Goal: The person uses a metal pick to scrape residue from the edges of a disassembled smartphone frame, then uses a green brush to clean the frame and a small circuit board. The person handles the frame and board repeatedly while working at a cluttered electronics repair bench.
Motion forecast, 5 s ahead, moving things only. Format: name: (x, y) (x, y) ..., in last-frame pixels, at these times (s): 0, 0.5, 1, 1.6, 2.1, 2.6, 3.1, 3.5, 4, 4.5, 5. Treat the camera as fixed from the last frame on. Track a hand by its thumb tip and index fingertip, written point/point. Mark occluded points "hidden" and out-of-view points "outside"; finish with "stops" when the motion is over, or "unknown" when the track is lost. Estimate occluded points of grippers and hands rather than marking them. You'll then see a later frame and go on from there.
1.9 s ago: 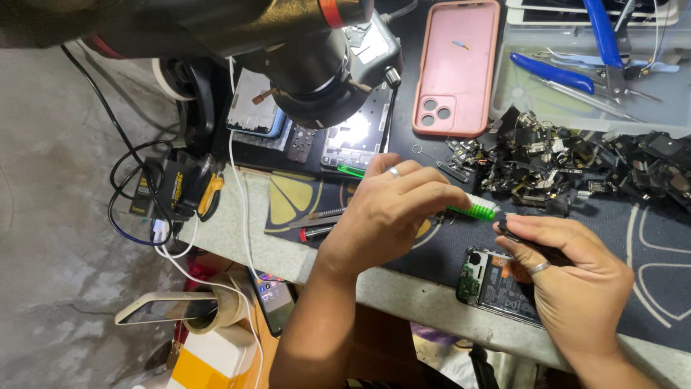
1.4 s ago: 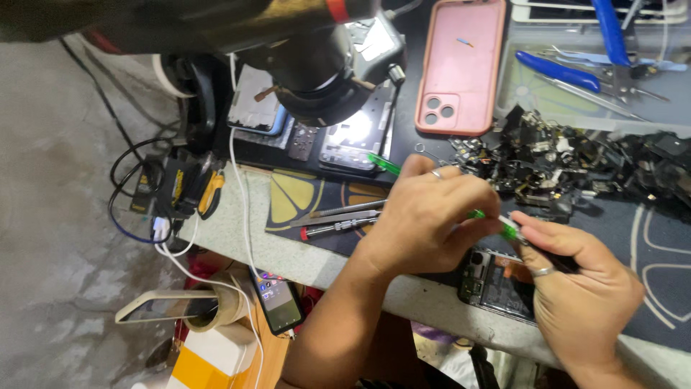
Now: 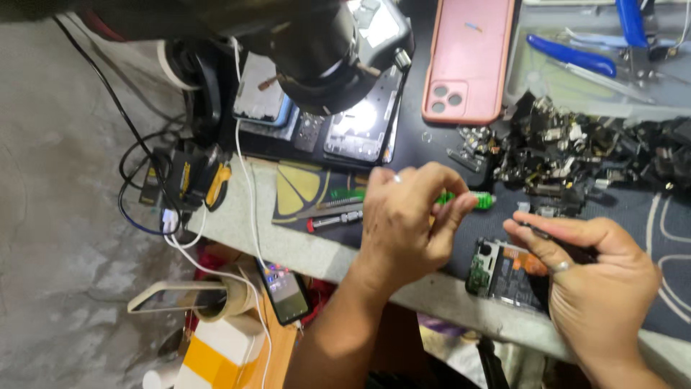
green toothbrush: (412, 198) (431, 224) (428, 203) (456, 244) (455, 236) (454, 237) (456, 239) (458, 246) (458, 237) (448, 243) (452, 235)
small black phone component: (564, 246) (561, 249) (562, 249) (547, 253) (551, 251) (548, 253) (551, 255) (548, 253) (546, 252) (538, 246) (540, 246)
left hand: (472, 201)/(454, 203) (496, 227)/(476, 228) (529, 198)/(499, 205) (508, 247)/(497, 237) (500, 242)/(494, 230) (502, 242)/(489, 236) (506, 247)/(493, 238) (507, 244)/(494, 238) (501, 242)/(491, 224) (495, 244)/(490, 224) (493, 244)/(485, 221)
right hand: (531, 236)/(540, 234) (532, 238)/(552, 250) (531, 236)/(551, 247) (521, 245)/(539, 244) (519, 239)/(534, 238) (515, 238)/(529, 239) (518, 241)/(532, 242) (519, 242)/(529, 240) (511, 241)/(525, 238) (508, 241)/(523, 238) (507, 237)/(522, 233)

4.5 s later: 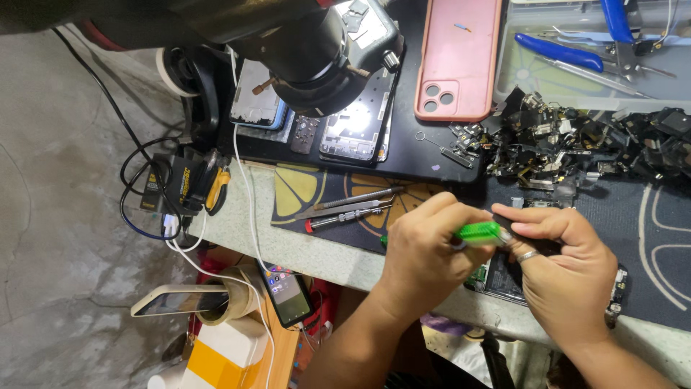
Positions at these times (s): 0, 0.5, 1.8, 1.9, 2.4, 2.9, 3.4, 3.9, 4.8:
green toothbrush: (443, 237) (446, 229) (443, 236) (448, 242) (449, 247) (413, 235) (421, 227) (314, 196) (326, 209)
small black phone component: (533, 239) (535, 239) (532, 237) (530, 237) (518, 236) (523, 230) (528, 239) (549, 222) (533, 212)
left hand: (489, 237)/(483, 218) (487, 237)/(479, 215) (487, 239)/(485, 219) (488, 237)/(488, 221) (483, 243)/(476, 232) (459, 228)/(444, 223) (492, 220)/(459, 221) (359, 195)/(356, 181) (355, 231)/(353, 223)
right hand: (504, 235)/(518, 231) (503, 231)/(518, 227) (504, 229)/(516, 226) (504, 231)/(514, 226) (492, 232)/(506, 227) (505, 228)/(516, 224) (504, 238)/(517, 232) (517, 222)/(537, 216) (517, 209)/(539, 204)

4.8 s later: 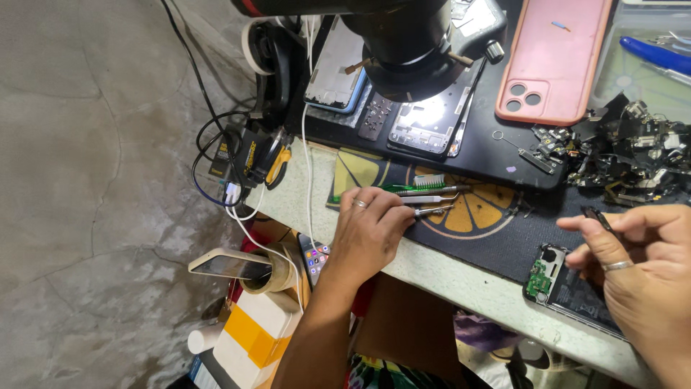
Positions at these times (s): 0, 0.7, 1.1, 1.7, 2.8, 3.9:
small black phone component: (611, 230) (597, 235) (582, 235) (573, 236) (581, 243) (582, 246)
metal pick with ribbed handle: (416, 192) (416, 192) (414, 193) (420, 188) (480, 242) (489, 241)
left hand: (409, 221)/(410, 213) (361, 191)/(363, 181) (383, 200)/(388, 195) (385, 199)/(384, 189) (525, 241)/(518, 229) (536, 242)/(529, 232)
right hand: (594, 224)/(619, 223) (568, 229)/(567, 215) (556, 233)/(556, 219) (556, 239)/(550, 219) (558, 235)/(570, 230) (559, 237)/(569, 232)

